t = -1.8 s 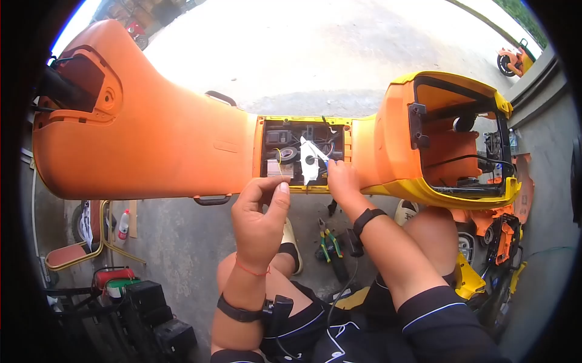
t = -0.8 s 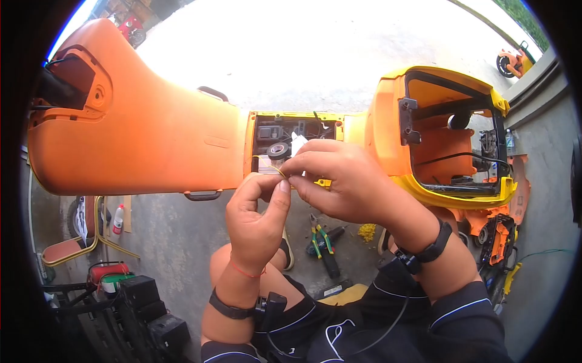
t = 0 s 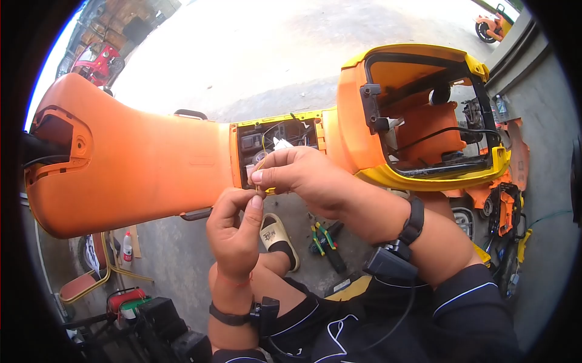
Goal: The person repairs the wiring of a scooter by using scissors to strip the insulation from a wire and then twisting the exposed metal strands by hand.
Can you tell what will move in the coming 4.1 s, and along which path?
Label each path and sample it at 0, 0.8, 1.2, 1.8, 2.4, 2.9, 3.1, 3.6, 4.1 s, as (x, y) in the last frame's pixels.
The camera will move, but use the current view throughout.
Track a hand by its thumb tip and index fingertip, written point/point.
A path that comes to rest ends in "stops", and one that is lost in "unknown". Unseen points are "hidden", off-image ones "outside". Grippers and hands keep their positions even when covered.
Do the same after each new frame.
short yellow wire: (264, 148) (266, 150) (267, 148) (271, 178) (250, 213) (218, 273) (213, 274) (220, 270) (222, 268)
left hand: (259, 201)/(261, 199) (265, 207)/(265, 208) (271, 206)/(271, 201) (272, 202)/(263, 188) (256, 240)/(258, 229) (226, 284)/(221, 277) (234, 288)/(224, 284) (241, 286)/(232, 285) (236, 280)/(227, 278)
right hand: (252, 177)/(251, 176) (263, 172)/(263, 174) (266, 173)/(268, 173) (276, 181)/(279, 174) (252, 210)/(252, 213) (234, 284)/(224, 278) (237, 289)/(230, 283) (246, 284)/(239, 278) (243, 281)/(233, 275)

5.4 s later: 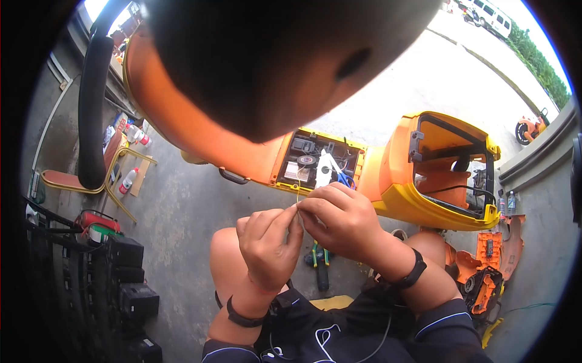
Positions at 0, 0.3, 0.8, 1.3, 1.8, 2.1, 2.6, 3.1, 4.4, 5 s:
short yellow wire: (298, 191) (301, 194) (305, 204) (309, 204) (303, 206) (302, 208) (300, 212) (317, 207) hidden (317, 185)
black scooter handlebar: (277, 54) (277, 54) (277, 54) (277, 54) (277, 54) (277, 54) (277, 54) (277, 54) (224, 35) hidden
left hand: (295, 216)/(295, 207) (297, 217)/(298, 208) (296, 222)/(298, 215) (295, 226)/(296, 219) (292, 225)/(295, 214) (294, 225)/(297, 215) (294, 229)/(296, 223) (297, 231)/(302, 223) (371, 151)/(405, 72) unknown
right hand: (305, 214)/(307, 207) (311, 221)/(310, 214) (309, 215)/(310, 215) (318, 204)/(320, 201) (307, 215)/(306, 193) (306, 211)/(306, 205) (300, 204)/(300, 203) (338, 158)/(335, 159) (333, 182)/(330, 189) (313, 190)/(312, 198)

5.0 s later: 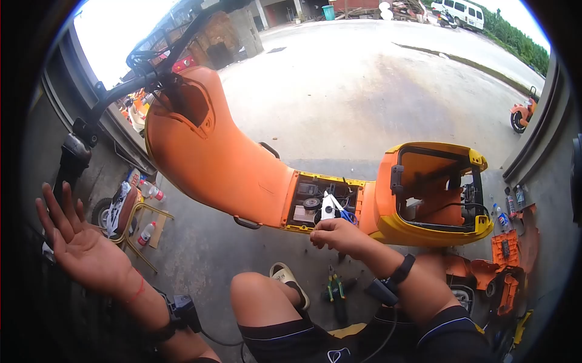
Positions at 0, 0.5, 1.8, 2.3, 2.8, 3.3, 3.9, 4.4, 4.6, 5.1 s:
short yellow wire: (314, 231) (321, 223) (325, 216) (323, 220) (323, 216) (327, 218) (323, 214) (330, 212) (333, 210) (327, 209)
black scooter handlebar: (75, 159) (79, 127) hidden hidden hidden hidden hidden hidden hidden hidden
left hand: (54, 231)/(44, 194) (268, 212)/(264, 190) (312, 235)/(311, 232) (315, 240)/(320, 239) (314, 231)/(314, 227) (320, 236)/(324, 235) (319, 230)/(320, 224) (322, 232)/(326, 228) (322, 232)/(327, 230) (318, 229)/(324, 229)
right hand: (311, 236)/(312, 242) (329, 222)/(320, 225) (318, 220)/(317, 224) (326, 217)/(317, 219) (323, 213)/(320, 215) (332, 211)/(322, 212) (324, 215)/(321, 214) (329, 212)/(323, 214) (332, 210)/(324, 211) (326, 206)/(318, 206)

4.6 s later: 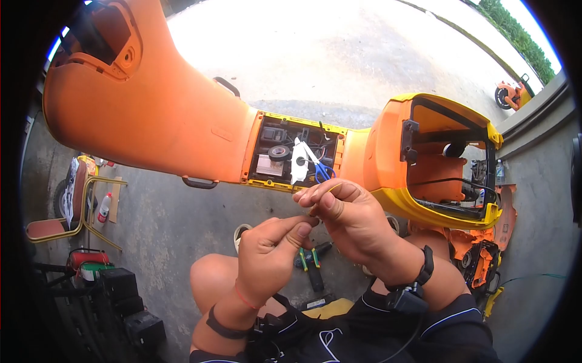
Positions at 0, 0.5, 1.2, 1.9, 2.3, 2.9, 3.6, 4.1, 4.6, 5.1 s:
short yellow wire: (324, 192) (314, 191) (321, 195) (323, 202) (311, 207) (311, 213) (291, 198) (287, 196) (280, 199) (294, 200)
left hand: (306, 225)/(312, 219) (300, 221)/(309, 218) (307, 224)/(313, 224) (296, 215)/(307, 205) (303, 228)/(317, 221) (311, 234)/(319, 220) (303, 224)/(310, 213) (300, 220)/(301, 208) (297, 221)/(298, 215) (295, 223)/(298, 218)
right hand: (326, 197)/(312, 198) (316, 190)/(301, 188) (333, 189)/(314, 190) (333, 187)/(310, 191) (319, 193)/(296, 196) (312, 198)/(299, 199) (317, 179)/(314, 177) (309, 215)/(310, 205) (311, 218)/(309, 212) (307, 220)/(315, 216)

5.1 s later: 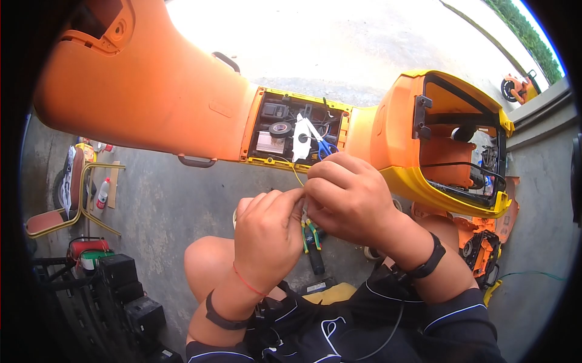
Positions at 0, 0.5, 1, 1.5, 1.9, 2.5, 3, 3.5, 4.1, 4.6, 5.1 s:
right hand: (311, 199)/(321, 194) (311, 196)/(314, 185) (311, 196)/(314, 187) (314, 200)/(317, 197) (322, 189)/(323, 182) (311, 197)/(309, 183) (313, 201)/(306, 182) (315, 199)/(291, 176) (316, 199)/(291, 175) (322, 192)/(311, 177) (312, 200)/(310, 192)

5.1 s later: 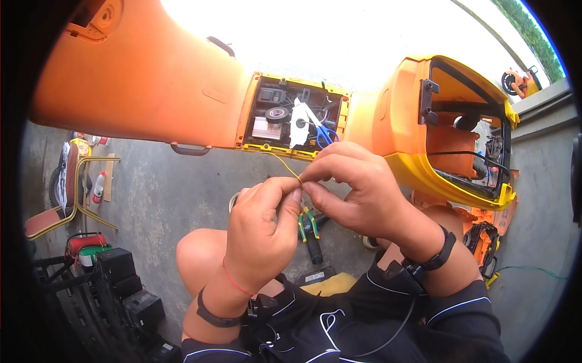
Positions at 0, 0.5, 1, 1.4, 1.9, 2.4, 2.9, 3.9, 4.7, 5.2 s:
blue-handled scissors: (320, 127) (320, 127) (320, 127) (317, 127) (318, 128) (266, 133) (260, 168) (260, 171) (265, 175) (268, 181)
short yellow wire: (285, 164) (290, 170) (260, 152) (249, 148) (227, 152) (216, 146) (206, 134) (220, 148) (225, 153) (229, 162)
left hand: (295, 193)/(297, 188) (299, 198)/(302, 196) (268, 172)/(272, 171) (250, 164)/(258, 163) (220, 176)/(237, 168) (229, 168)/(238, 153) (230, 163)/(230, 152) (240, 168)/(240, 156) (242, 172)/(241, 159) (242, 178)/(242, 166)
right hand: (311, 188)/(310, 180) (319, 188)/(319, 184) (300, 169)/(307, 165) (328, 141)/(329, 134) (322, 135)/(326, 134) (290, 179)/(283, 134) (292, 200)/(292, 160) (296, 202)/(292, 153) (299, 203)/(293, 154) (306, 204)/(292, 153)

